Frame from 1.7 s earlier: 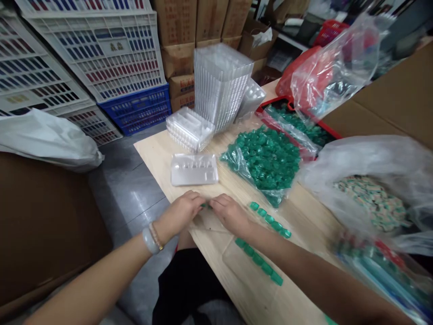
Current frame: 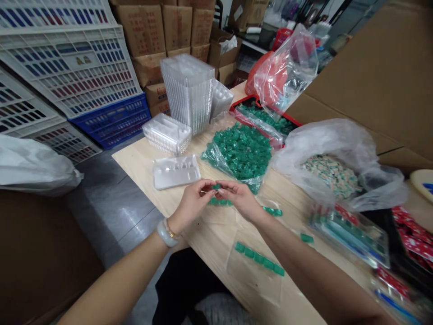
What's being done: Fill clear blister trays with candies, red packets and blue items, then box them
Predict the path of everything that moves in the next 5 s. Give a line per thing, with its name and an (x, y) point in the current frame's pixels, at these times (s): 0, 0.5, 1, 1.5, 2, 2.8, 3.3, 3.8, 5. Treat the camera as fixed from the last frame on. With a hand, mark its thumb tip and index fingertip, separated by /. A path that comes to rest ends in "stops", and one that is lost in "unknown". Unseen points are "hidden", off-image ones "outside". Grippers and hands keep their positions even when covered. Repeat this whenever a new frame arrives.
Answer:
clear blister tray with green candies: (216, 207) (216, 207) (216, 207) (216, 207) (214, 209) (213, 231) (241, 241) (288, 274) (232, 270)
clear blister tray with green candies: (258, 263) (258, 263) (258, 263) (258, 263) (258, 263) (264, 301) outside (431, 311) (414, 303)
green wrapped candy: (217, 187) (236, 208) (249, 211) hidden hidden hidden hidden hidden hidden
left hand: (216, 189)/(217, 185) (236, 211)/(232, 215) (250, 163)/(246, 169) (201, 184)/(203, 184) (206, 245)/(213, 215) (200, 252)/(222, 246) (223, 261)/(248, 253) outside (209, 276)/(226, 268)
right hand: (219, 191)/(216, 183) (235, 211)/(231, 200) (252, 211)/(246, 206) (198, 202)/(200, 199) (259, 242)/(256, 226) outside outside outside (240, 320)/(241, 277)

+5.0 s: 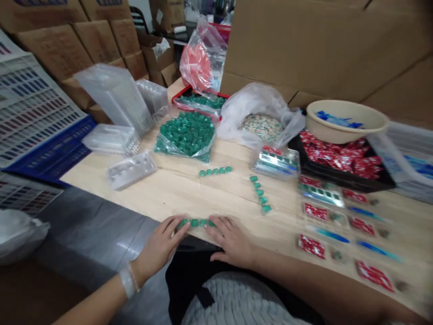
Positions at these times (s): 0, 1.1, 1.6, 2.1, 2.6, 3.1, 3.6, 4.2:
clear blister tray with green candies: (196, 225) (329, 218) (326, 221) stops
clear blister tray with green candies: (260, 194) (260, 194) (260, 194) (256, 230) (321, 255) (329, 265) stops
clear blister tray with green candies: (215, 173) (215, 173) (215, 173) (215, 173) (215, 173) (215, 173) (221, 228) (418, 279)
left hand: (177, 236)/(188, 224) (326, 216)/(315, 205) (317, 218)/(311, 197) (251, 255)/(253, 253) (270, 225)/(269, 205) (256, 215)/(247, 189) (214, 243)/(228, 236) (419, 266)/outside
right hand: (210, 255)/(203, 225) (362, 222)/(360, 222) (356, 224)/(353, 220) (273, 235)/(267, 214) (361, 275)/(355, 257) (355, 273)/(359, 255) (272, 249)/(274, 218) outside

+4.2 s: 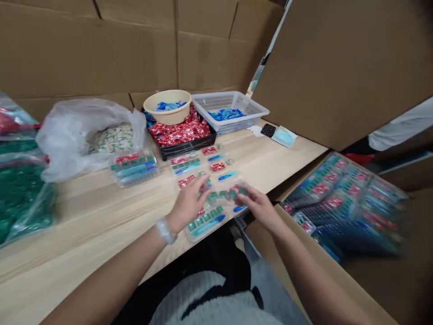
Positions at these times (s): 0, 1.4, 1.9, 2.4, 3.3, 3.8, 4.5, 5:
clear blister tray with green candies: (223, 195) (237, 213) (196, 186) (183, 158) (125, 153) (112, 155) (84, 167) hidden
blister tray with red packet and blue item: (240, 202) (236, 210) (194, 183) (181, 155) (121, 149) (109, 152) (82, 166) hidden
left hand: (208, 194)/(211, 179) (193, 215)/(184, 213) (188, 187)/(186, 184) (179, 155)/(178, 154) (120, 151)/(121, 147) (109, 144)/(110, 148) outside outside
right hand: (238, 196)/(234, 187) (252, 203)/(249, 204) unknown

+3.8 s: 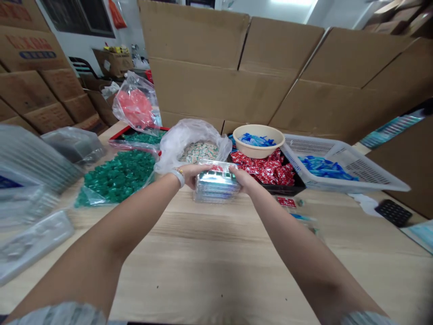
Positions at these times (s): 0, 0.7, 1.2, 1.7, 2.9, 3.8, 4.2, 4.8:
clear blister tray with green candies: (216, 178) (200, 183) hidden hidden hidden hidden hidden hidden
blister tray with red packet and blue item: (216, 175) (199, 181) hidden hidden hidden hidden hidden hidden
clear blister tray: hidden hidden hidden hidden (126, 256) (126, 256) (169, 236) (147, 236)
clear blister tray: hidden hidden hidden hidden hidden (18, 246) (101, 272) (105, 265)
small stack of clear blister trays: (32, 244) (17, 250) (31, 247) (38, 247) (56, 244) (39, 248) stops
left hand: (214, 164)/(209, 166) (56, 250)/(56, 244) (34, 267)/(39, 262) (33, 264)/(38, 262) (32, 271)/(50, 245) outside (83, 310)/(98, 287) (115, 198)/(117, 199)

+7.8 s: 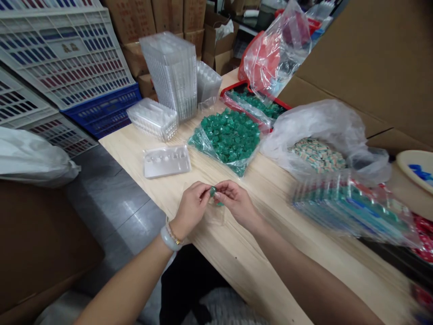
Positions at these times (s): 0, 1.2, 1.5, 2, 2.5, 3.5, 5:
green wrapped candy: hidden hidden hidden hidden (219, 145) (209, 197) (210, 196)
green wrapped candy: hidden hidden hidden hidden (208, 150) (192, 196) (203, 180)
left hand: (210, 190)/(215, 191) (204, 122)/(205, 121) (205, 124)/(204, 119) (202, 126)/(203, 123) (218, 138)/(216, 144) (194, 196)/(195, 190) (200, 182)/(203, 184)
right hand: (216, 193)/(216, 189) (214, 118)/(210, 116) (212, 118)/(210, 117) (212, 115)/(208, 116) (221, 143)/(223, 138) (205, 199)/(202, 192) (203, 184)/(205, 180)

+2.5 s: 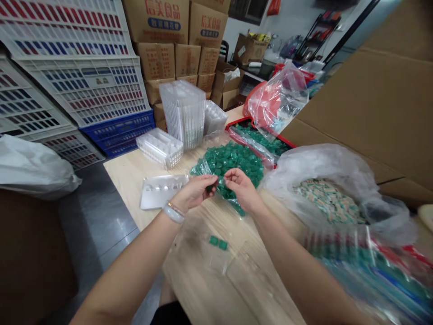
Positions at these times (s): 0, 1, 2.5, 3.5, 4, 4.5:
green wrapped candy: (222, 181) (207, 239) stops
green wrapped candy: (210, 188) (188, 238) (202, 223) (199, 234) stops
left hand: (221, 178)/(218, 183) (190, 242)/(192, 233) (198, 225)/(201, 227) (207, 147)/(208, 146) (218, 152)/(219, 148) unknown
right hand: (225, 183)/(226, 177) (202, 244)/(200, 234) (201, 230)/(203, 225) (229, 147)/(225, 146) (222, 149)/(219, 148) (249, 155)/(251, 151)

